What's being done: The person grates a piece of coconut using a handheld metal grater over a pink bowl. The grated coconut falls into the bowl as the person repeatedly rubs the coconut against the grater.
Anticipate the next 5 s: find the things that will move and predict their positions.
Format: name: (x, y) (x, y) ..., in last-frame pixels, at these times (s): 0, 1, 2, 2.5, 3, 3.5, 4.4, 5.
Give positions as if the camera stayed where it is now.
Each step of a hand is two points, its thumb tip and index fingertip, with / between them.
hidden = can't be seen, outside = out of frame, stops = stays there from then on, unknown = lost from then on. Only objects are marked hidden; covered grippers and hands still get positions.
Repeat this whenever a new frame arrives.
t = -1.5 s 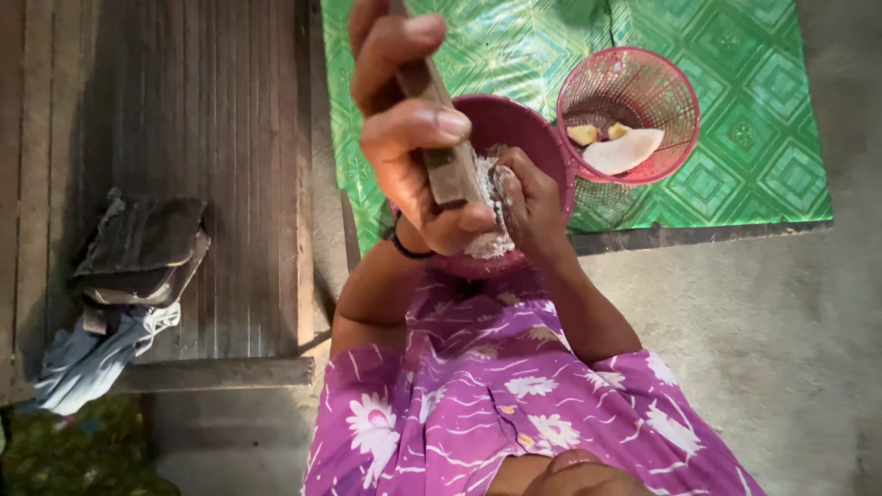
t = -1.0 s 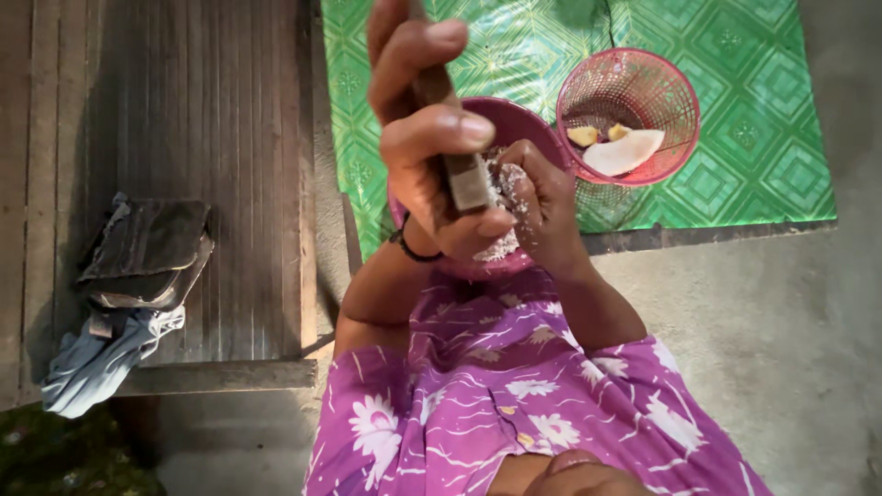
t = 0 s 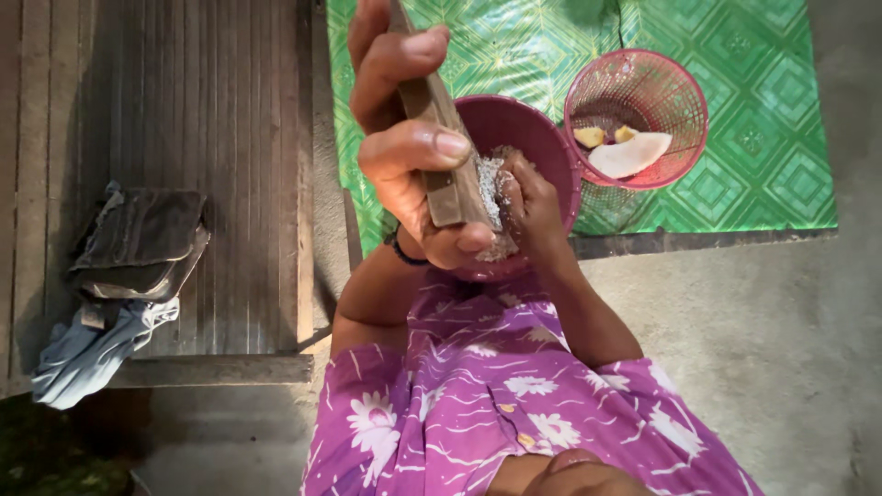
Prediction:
wooden-backed grater: (441, 145) (470, 137) (448, 139) (458, 135) (456, 143) (441, 142) stops
left hand: (487, 234)/(455, 142) (519, 221)/(489, 120) (492, 222)/(461, 132) (505, 225)/(476, 135) (505, 228)/(474, 132) (487, 232)/(455, 145) (500, 227)/(464, 132) (491, 229)/(458, 135)

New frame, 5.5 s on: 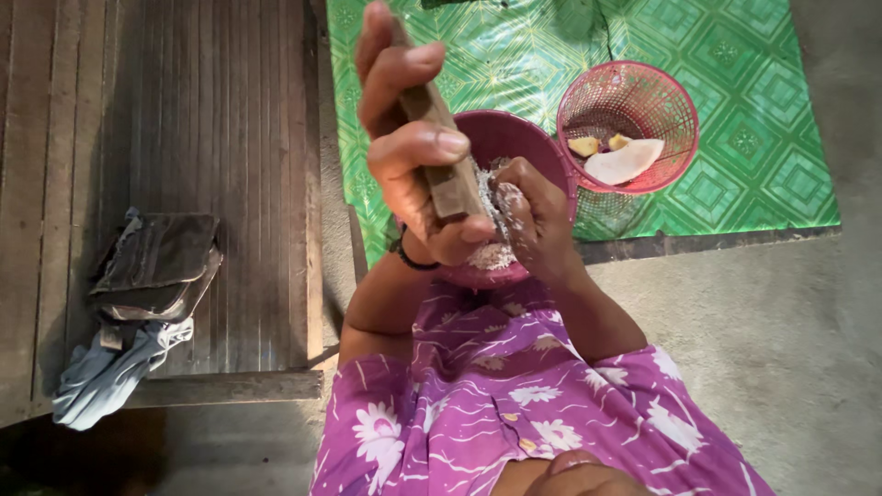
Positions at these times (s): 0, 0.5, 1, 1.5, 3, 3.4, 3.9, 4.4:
wooden-backed grater: (440, 145) (447, 143) (447, 143) (433, 148) (429, 151) (418, 155) (429, 162) (437, 152)
left hand: (490, 228)/(456, 143) (497, 227)/(464, 140) (497, 230)/(464, 142) (483, 230)/(445, 144) (484, 238)/(454, 154) (462, 233)/(423, 147) (465, 240)/(426, 157) (495, 243)/(465, 152)
right hand: (513, 193)/(504, 197) (508, 178)/(497, 184) (504, 171)/(497, 179) (500, 177)/(494, 177) (509, 188)/(500, 194) (504, 183)/(497, 177) (506, 199)/(498, 198) (508, 185)/(493, 178)

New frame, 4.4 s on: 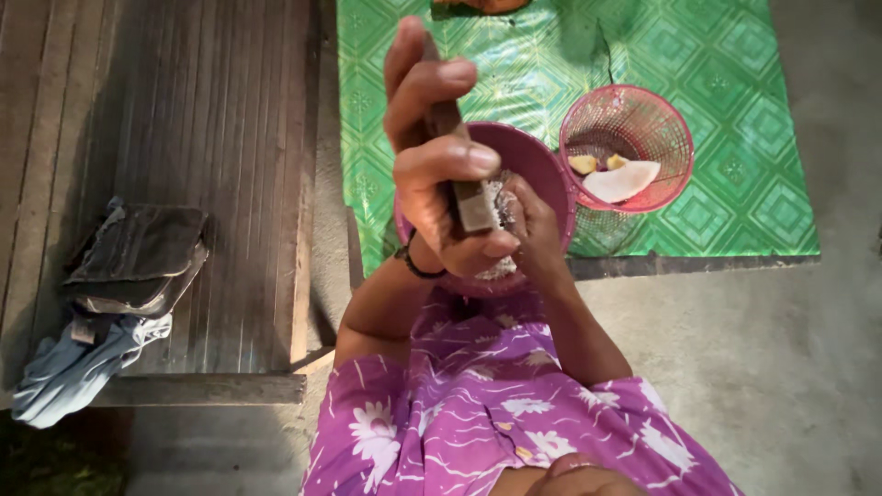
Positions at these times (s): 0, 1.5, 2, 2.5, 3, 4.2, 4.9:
wooden-backed grater: (460, 157) (478, 150) (457, 152) (462, 150) (465, 148) (465, 148) (456, 152)
left hand: (510, 250)/(489, 158) (525, 229)/(501, 137) (497, 238)/(473, 150) (502, 232)/(472, 145) (511, 240)/(486, 153) (515, 230)/(490, 142) (502, 238)/(480, 149)

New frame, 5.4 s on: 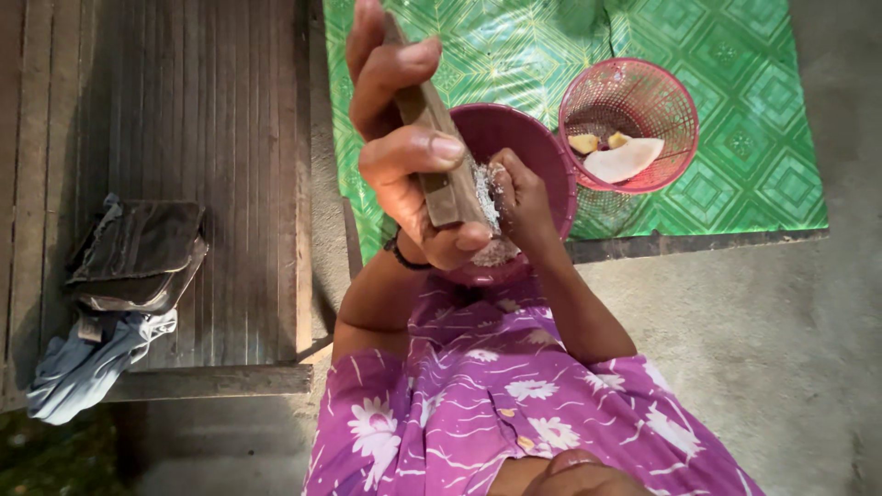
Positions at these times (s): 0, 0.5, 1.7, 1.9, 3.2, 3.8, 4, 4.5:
left hand: (486, 231)/(454, 140) (506, 230)/(480, 136) (499, 234)/(469, 146) (496, 236)/(462, 148) (489, 213)/(438, 134) (490, 210)/(446, 129) (458, 216)/(412, 137) (479, 213)/(435, 127)
right hand: (496, 165)/(490, 169) (506, 176)/(497, 179) (505, 174)/(497, 178) (510, 183)/(497, 182) (503, 166)/(498, 178) (508, 177)/(505, 187) (503, 185)/(495, 184) (507, 179)/(505, 191)

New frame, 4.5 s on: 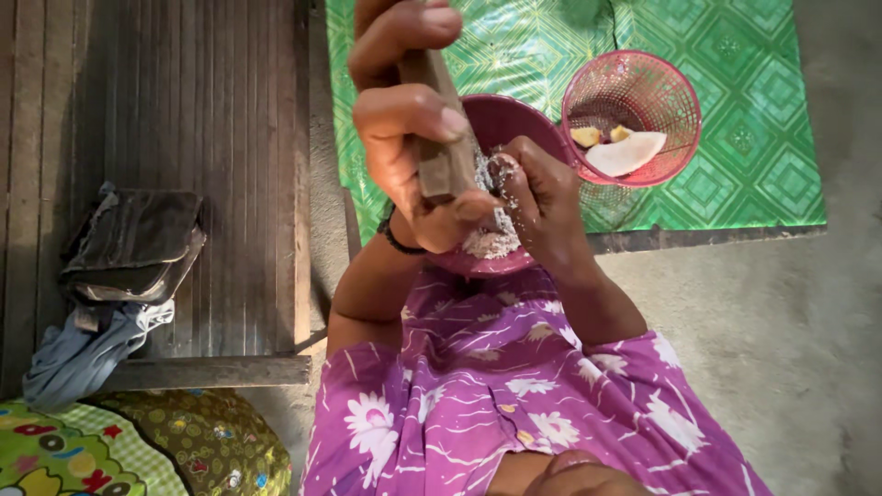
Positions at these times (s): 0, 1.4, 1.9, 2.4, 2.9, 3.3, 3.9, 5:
wooden-backed grater: (441, 127) (448, 122) (457, 121) (441, 122) (439, 126) (458, 119) (452, 126) (454, 119)
small coconut piece: (500, 176) (502, 158) (506, 159) (503, 177) (499, 168) (504, 144) (498, 149) (503, 162)
left hand: (488, 202)/(446, 113) (495, 195)/(458, 104) (505, 188)/(469, 96) (479, 181)/(438, 96) (477, 196)/(433, 105) (507, 202)/(473, 108) (502, 199)/(466, 114) (506, 194)/(468, 101)
right hand: (511, 171)/(509, 183) (511, 148)/(503, 152) (518, 149)/(508, 159) (509, 167)/(495, 160) (502, 151)/(500, 160) (512, 137)/(504, 148) (502, 132)/(496, 139) (503, 145)/(500, 154)

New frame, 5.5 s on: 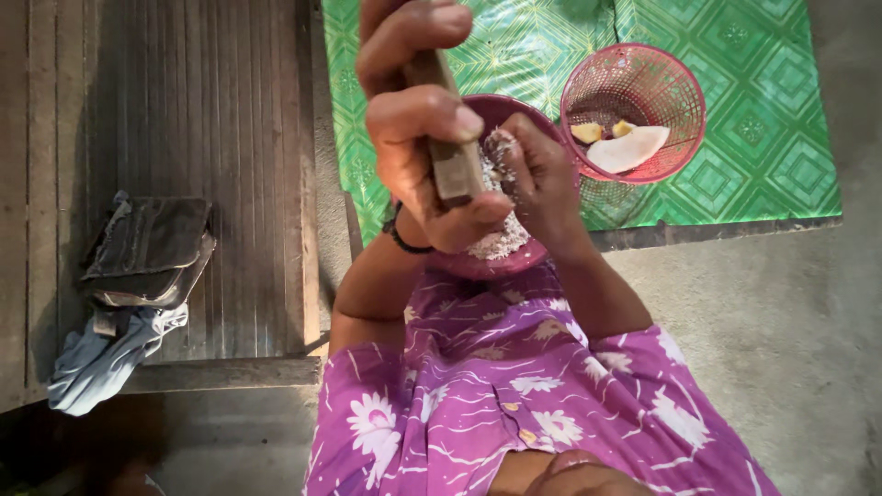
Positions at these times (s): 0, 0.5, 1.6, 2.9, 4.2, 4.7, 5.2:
wooden-backed grater: (445, 127) (450, 125) (425, 139) (449, 128) (437, 134) (447, 127) (426, 143)
small coconut piece: (499, 156) (503, 162) (503, 183) (508, 164) (498, 155) (506, 153) (497, 162)
left hand: (507, 211)/(464, 117) (508, 203)/(463, 113) (469, 206)/(425, 120) (514, 206)/(470, 111) (504, 219)/(453, 127) (511, 210)/(464, 120) (488, 222)/(441, 136)
right hand: (509, 145)/(503, 156) (508, 148)/(504, 161) (506, 167)/(500, 161) (514, 154)/(506, 166) (505, 143)/(502, 157) (507, 141)/(504, 155) (497, 144)/(495, 156)

